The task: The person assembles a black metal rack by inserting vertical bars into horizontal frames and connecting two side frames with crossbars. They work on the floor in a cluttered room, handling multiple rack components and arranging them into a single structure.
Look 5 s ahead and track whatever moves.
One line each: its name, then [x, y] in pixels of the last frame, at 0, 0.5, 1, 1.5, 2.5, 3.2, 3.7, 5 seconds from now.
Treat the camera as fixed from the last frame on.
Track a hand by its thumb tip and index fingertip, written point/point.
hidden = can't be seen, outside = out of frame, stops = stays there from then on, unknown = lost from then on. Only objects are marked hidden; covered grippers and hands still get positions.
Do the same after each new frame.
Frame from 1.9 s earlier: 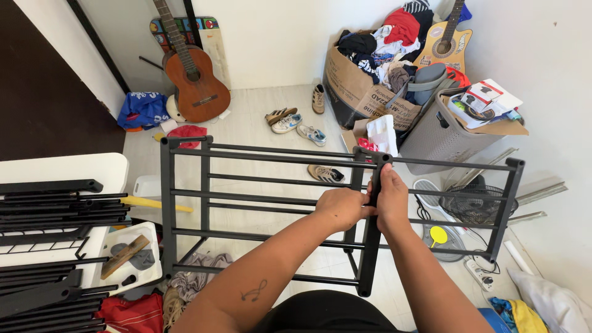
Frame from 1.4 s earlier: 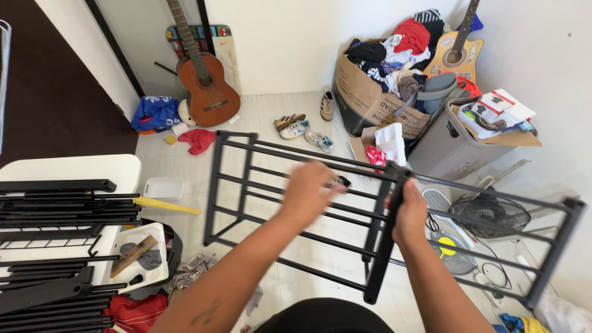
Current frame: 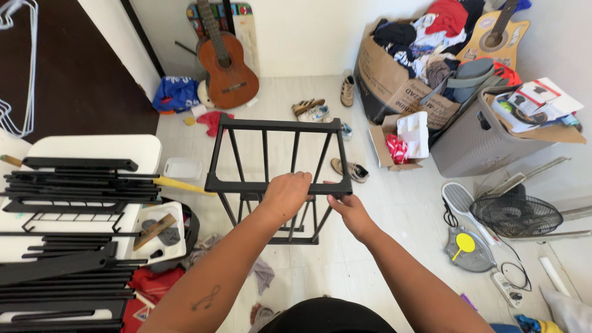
black metal rack frame: [278, 180] [278, 186] [264, 192] [293, 198] [293, 220] [289, 199] [298, 189] [300, 198]
thick black metal rod: [326, 215] [323, 221] [319, 221] [355, 198] [359, 202] [378, 206] [383, 195] [370, 198]
left hand: [312, 196]/[303, 188] [304, 204]/[300, 197] [326, 200]/[304, 194] [315, 153]/[296, 174] [327, 128]/[293, 158] [345, 124]/[302, 145] [341, 108]/[314, 144] [324, 131]/[303, 165]
right hand: [331, 199]/[326, 188] [337, 195]/[321, 202] [312, 208]/[309, 214] [316, 163]/[312, 184] [322, 160]/[331, 174] [387, 167]/[368, 188] [372, 181]/[373, 201] [338, 193]/[359, 192]

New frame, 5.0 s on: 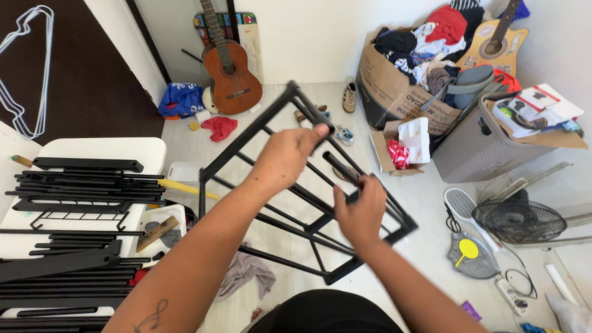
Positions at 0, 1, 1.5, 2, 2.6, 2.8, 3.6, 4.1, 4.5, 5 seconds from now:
black metal rack frame: [301, 190] [282, 163] [259, 177] [267, 200] [269, 203] [272, 200] [275, 204] [275, 200] [278, 195] [281, 196]
thick black metal rod: [365, 190] [301, 194] [302, 188] [305, 182] [314, 191] [314, 192] [326, 193] [333, 186] [331, 196] [341, 198]
thin black metal rod: hidden hidden hidden hidden [307, 196] [317, 205] [314, 192] [318, 195] [313, 186] [312, 187]
left hand: [321, 127]/[303, 160] [289, 133]/[284, 157] [278, 122]/[270, 144] [252, 114]/[247, 125] [245, 145]/[238, 149] [245, 143]/[241, 149] [253, 124]/[254, 126] [255, 116]/[257, 121] stops
right hand: [336, 186]/[355, 184] [291, 211]/[304, 205] [282, 199]/[280, 178] [285, 187]/[286, 179] [291, 183]/[294, 199] [294, 186]/[302, 202] [304, 186]/[301, 189] [315, 178]/[299, 187] [312, 184]/[314, 179] [308, 186]/[311, 190]

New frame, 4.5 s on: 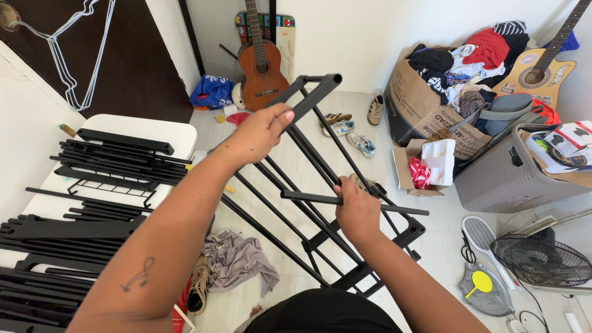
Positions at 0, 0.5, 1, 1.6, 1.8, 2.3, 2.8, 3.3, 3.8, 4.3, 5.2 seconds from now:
black metal rack frame: [303, 194] [306, 196] [293, 190] [279, 176] [270, 168] [294, 158] [309, 175] [303, 176] [300, 177] [298, 198] [289, 200]
thick black metal rod: [354, 203] [364, 205] [350, 202] [341, 190] [344, 199] [321, 188] [335, 202] [329, 193] [340, 188] [323, 209] [329, 213]
thin black metal rod: [338, 190] [336, 191] [334, 195] [320, 182] [342, 207] [325, 197] [342, 220] [333, 211] [344, 206] [325, 202] [337, 224]
left hand: [293, 115]/[294, 121] [292, 117]/[295, 123] [294, 122]/[295, 124] [279, 111]/[277, 116] [277, 100]/[274, 112] [329, 75]/[320, 78] [278, 114]/[269, 114] [261, 105]/[244, 124] [247, 98]/[229, 122] [260, 123]/[239, 146] [262, 133]/[242, 154]
right hand: [336, 188]/[340, 183] [332, 190]/[334, 194] [331, 196]/[324, 193] [323, 191]/[332, 185] [318, 200]/[332, 199] [304, 190]/[301, 181] [315, 196]/[320, 213] [313, 175]/[313, 191] [315, 183]/[306, 183] [313, 201]/[318, 192] [319, 211]/[326, 212]

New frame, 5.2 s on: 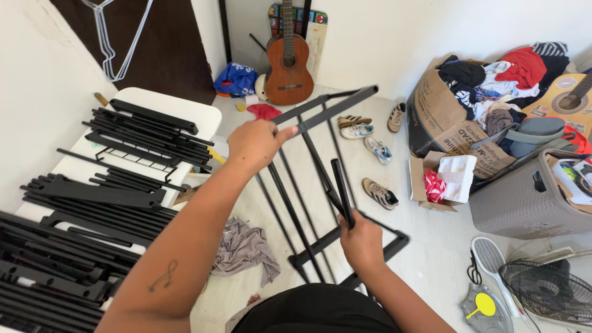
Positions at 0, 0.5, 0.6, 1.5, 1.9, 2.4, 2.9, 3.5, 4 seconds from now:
black metal rack frame: [314, 199] [325, 197] [324, 198] [239, 260] [209, 279] [188, 288] [164, 256] [168, 240] [193, 234]
thick black metal rod: [350, 217] [364, 222] [367, 219] [91, 229] outside [22, 284] [48, 303] [13, 310] outside
thin black metal rod: [356, 229] [362, 236] [366, 236] [128, 244] [47, 305] [55, 287] [68, 298] [33, 301] outside
left hand: [298, 129]/[273, 146] [326, 134]/[296, 150] [327, 143]/[297, 159] [215, 254]/[200, 268] [183, 266]/[176, 253] [180, 267]/[180, 263] [172, 260]/[173, 255] [182, 258]/[182, 255] [196, 260]/[188, 266]
right hand: [340, 213]/[346, 215] [349, 215]/[343, 210] [353, 214]/[347, 209] [7, 215]/[55, 221] outside outside outside outside outside

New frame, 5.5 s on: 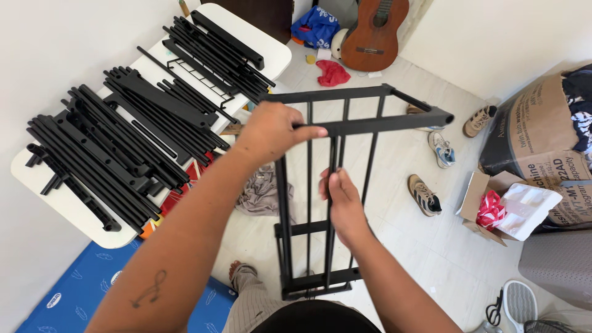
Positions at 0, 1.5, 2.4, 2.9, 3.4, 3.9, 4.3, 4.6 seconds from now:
black metal rack frame: [333, 185] [326, 189] [315, 190] [312, 189] [300, 191] [296, 185] [281, 198] [273, 203]
thin black metal rod: [330, 208] [318, 210] [309, 213] [309, 215] [311, 224] [307, 210] [218, 164] [135, 174]
left hand: [327, 135]/[293, 138] [317, 141]/[290, 139] [303, 150]/[273, 151] [302, 151]/[271, 153] [293, 135]/[268, 140] [284, 172]/[262, 165] [275, 202]/[257, 197] [259, 200]/[251, 175]
right hand: [333, 172]/[320, 182] [311, 198]/[312, 186] [302, 208]/[311, 208] [304, 210]/[317, 212] [305, 215]/[319, 215] [298, 191]/[296, 191] [192, 138]/[185, 135] [88, 155]/[87, 149]

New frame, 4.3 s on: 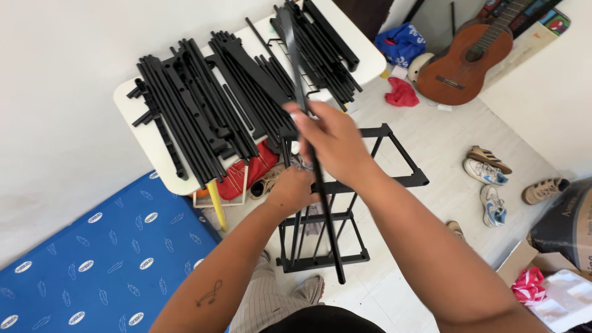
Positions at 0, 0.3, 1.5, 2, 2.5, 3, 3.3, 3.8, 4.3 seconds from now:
black metal rack frame: [333, 199] [326, 201] [313, 176] [325, 183] [429, 224] [522, 245] [523, 255] [527, 265] [546, 262]
thin black metal rod: [312, 148] [222, 134] [186, 135] [206, 111] stops
left hand: [326, 200]/[311, 190] [315, 194]/[315, 168] [302, 197]/[303, 182] [309, 196]/[313, 181] [419, 216]/[421, 170] [518, 200]/[500, 199] [566, 193]/[538, 194] [588, 168]/[552, 190] outside/[532, 195]
right hand: [299, 118]/[288, 114] [192, 106]/[190, 100] [168, 105]/[152, 93] [287, 160]/[293, 156] [427, 207]/[436, 220] [549, 213]/[557, 236] [583, 191]/[588, 221] outside outside

